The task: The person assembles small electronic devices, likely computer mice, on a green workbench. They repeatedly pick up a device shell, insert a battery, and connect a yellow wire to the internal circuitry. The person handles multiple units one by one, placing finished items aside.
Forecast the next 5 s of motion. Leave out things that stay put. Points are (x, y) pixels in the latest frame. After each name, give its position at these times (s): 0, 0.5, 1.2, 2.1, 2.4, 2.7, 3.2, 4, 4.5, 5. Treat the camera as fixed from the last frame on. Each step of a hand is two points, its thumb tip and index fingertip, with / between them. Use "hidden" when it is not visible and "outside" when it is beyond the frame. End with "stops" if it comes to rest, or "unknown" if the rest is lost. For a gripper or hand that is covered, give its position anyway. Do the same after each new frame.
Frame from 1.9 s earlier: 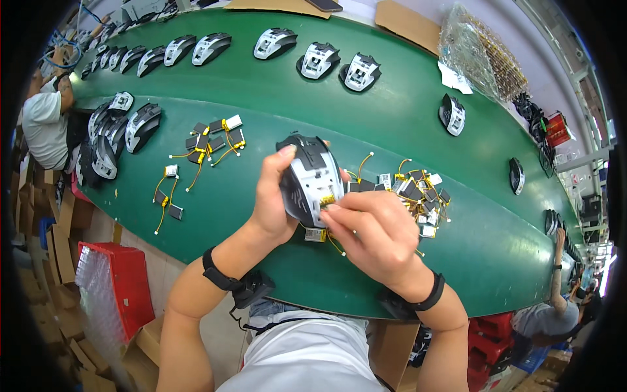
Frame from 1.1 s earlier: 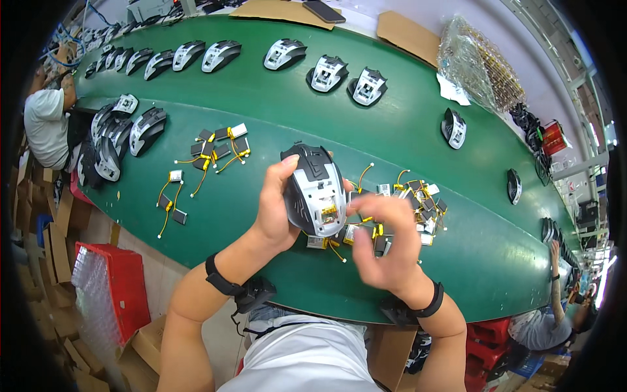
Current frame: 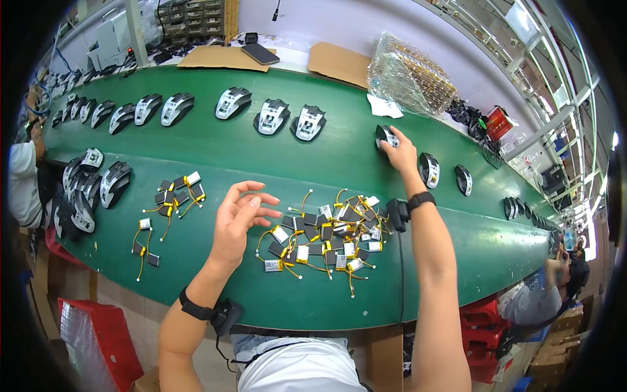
black and silver mouse shell: (386, 139) (240, 189) (255, 198) (255, 210) (256, 215) (256, 220) (256, 224) (240, 237) (241, 235) (248, 224)
small battery with yellow wire: hidden hidden (340, 237) (341, 238) hidden hidden hidden hidden hidden (294, 262)
left hand: (256, 200)/(261, 186) (248, 193)/(259, 176) (254, 205)/(275, 182) (256, 205)/(288, 191) (258, 212)/(286, 199) (269, 217)/(280, 197) (267, 208)/(281, 198) (267, 198)/(288, 206) (268, 200)/(288, 205) (249, 200)/(277, 207)
right hand: (380, 141)/(392, 126) (299, 215)/(296, 177) (334, 236)/(332, 230) (321, 228)/(324, 224) (308, 247)/(305, 239) (306, 252)/(299, 240) (308, 255)/(298, 242) (309, 246)/(296, 240) (302, 245)/(295, 239) (286, 253)/(277, 245)

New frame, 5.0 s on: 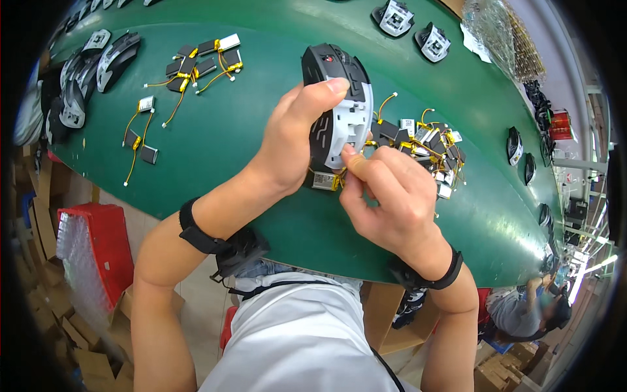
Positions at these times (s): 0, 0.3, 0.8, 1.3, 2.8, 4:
black and silver mouse shell: (338, 108) (348, 77) (363, 97) (371, 105) (353, 100) (366, 129)
small battery with yellow wire: (366, 188) (374, 170) (371, 175) hidden (370, 155) (371, 180)
left hand: (325, 76)/(358, 100) (351, 105)/(359, 50) (362, 151)/(375, 64) (368, 165)/(384, 72) (337, 98)/(372, 96) (356, 129)/(374, 119)
right hand: (355, 171)/(350, 156) (377, 158)/(380, 123) (372, 159)/(363, 144) (376, 166)/(363, 154) (367, 166)/(381, 131) (371, 186)/(388, 175)

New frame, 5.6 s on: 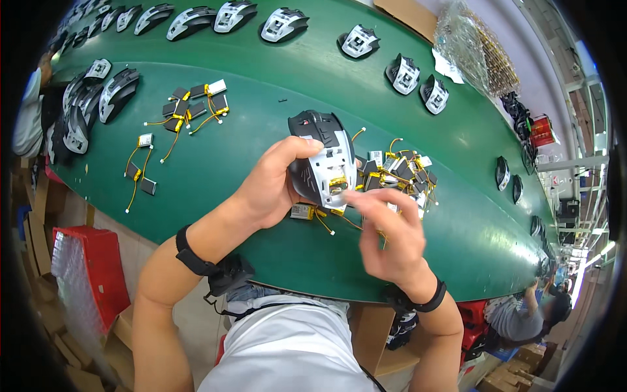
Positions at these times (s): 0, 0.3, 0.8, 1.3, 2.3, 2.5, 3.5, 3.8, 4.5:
black and silver mouse shell: (321, 159) (350, 158) (442, 155) (482, 156) stops
black and silver mouse shell: (434, 95) (434, 95) (434, 95) (411, 103) (295, 136) (296, 143) (307, 150) (309, 154) (310, 156)
small battery with yellow wire: (337, 184) (365, 198) hidden hidden hidden hidden hidden hidden hidden
small battery with yellow wire: hidden hidden hidden hidden (372, 175) (374, 181) (359, 209) hidden hidden
left hand: (314, 141)/(343, 144) (340, 177)/(351, 148) (328, 163)/(339, 144) (315, 129)/(324, 112) (265, 91)/(315, 97) (267, 92)/(318, 102) (284, 97)/(335, 117) (289, 100)/(337, 121) (291, 102)/(337, 127)
right hand: (374, 218)/(367, 194) (334, 204)/(363, 130) (456, 122)/(475, 114) (409, 127)/(422, 85) (364, 158)/(362, 157) (357, 176)/(361, 172) (343, 185)/(340, 183) (346, 188)/(339, 187) (342, 193)/(336, 190)

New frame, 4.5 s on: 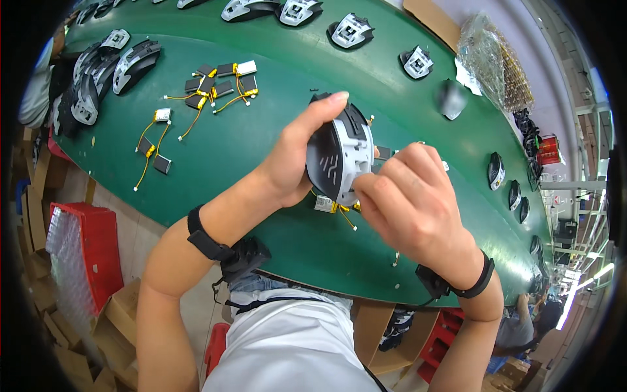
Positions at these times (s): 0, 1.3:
black and silver mouse shell: (340, 150) (326, 146)
left hand: (333, 92)/(373, 123) (306, 93)/(356, 109)
right hand: (374, 190)/(371, 186) (362, 199)/(358, 186)

